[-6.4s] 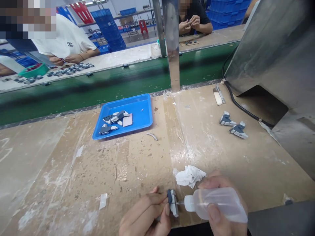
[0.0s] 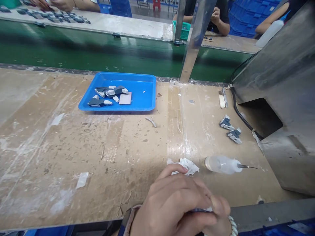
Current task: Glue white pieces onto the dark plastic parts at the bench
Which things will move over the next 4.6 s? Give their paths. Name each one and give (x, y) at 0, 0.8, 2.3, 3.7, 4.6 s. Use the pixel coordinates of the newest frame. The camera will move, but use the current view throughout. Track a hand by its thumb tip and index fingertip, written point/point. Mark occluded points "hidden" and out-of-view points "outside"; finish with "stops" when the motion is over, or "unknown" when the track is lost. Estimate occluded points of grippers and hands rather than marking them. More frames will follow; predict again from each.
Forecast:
dark plastic part with white pieces: (202, 210) (183, 193) (188, 214) (189, 216) (189, 217)
left hand: (227, 234)/(209, 213) (204, 205)/(189, 188) (229, 235)/(195, 206) (225, 234)/(197, 208) (227, 235)/(198, 206)

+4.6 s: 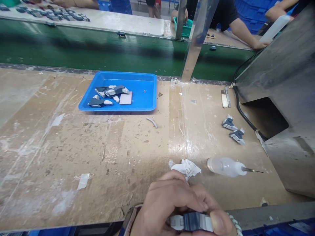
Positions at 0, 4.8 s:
dark plastic part with white pieces: (237, 136) (159, 187)
left hand: outside/(202, 212) (157, 186)/(155, 189)
right hand: (216, 225)/(190, 211) (208, 217)/(202, 229)

